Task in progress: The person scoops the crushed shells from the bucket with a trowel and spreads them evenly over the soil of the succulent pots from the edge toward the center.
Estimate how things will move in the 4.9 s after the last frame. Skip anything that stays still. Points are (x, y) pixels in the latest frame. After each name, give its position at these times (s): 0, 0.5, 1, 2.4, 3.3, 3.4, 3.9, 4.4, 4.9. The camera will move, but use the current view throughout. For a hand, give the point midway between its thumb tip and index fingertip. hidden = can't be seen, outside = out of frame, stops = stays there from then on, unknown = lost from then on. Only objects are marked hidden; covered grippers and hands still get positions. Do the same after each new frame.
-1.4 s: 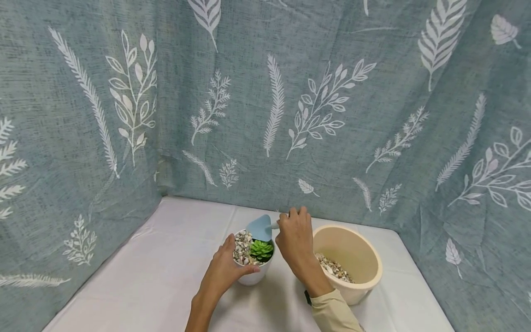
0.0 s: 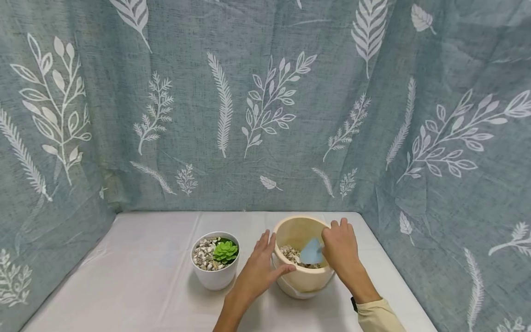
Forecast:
light blue trowel: (317, 251) (310, 257) (308, 256) (301, 234) (239, 229) (237, 229) (235, 223) (264, 225) (318, 240)
right hand: (316, 241) (309, 247) (311, 243) (310, 221) (244, 220) (241, 220) (241, 217) (276, 217) (319, 230)

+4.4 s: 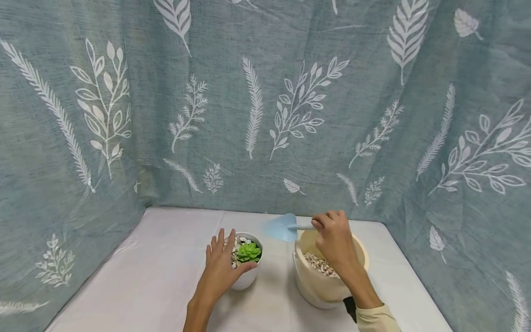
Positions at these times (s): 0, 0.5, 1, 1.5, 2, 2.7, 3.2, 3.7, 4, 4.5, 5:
light blue trowel: (290, 228) (343, 247) (327, 256) (326, 257) (337, 252) (310, 232) (268, 227) (264, 228) (262, 227) (277, 219) (329, 253)
left hand: (237, 244) (294, 246) (301, 250) (300, 249) (299, 250) (259, 239) (225, 246) stops
right hand: (302, 221) (345, 237) (329, 244) (331, 243) (344, 238) (319, 219) (275, 217) (268, 220) (266, 221) (288, 216) (335, 236)

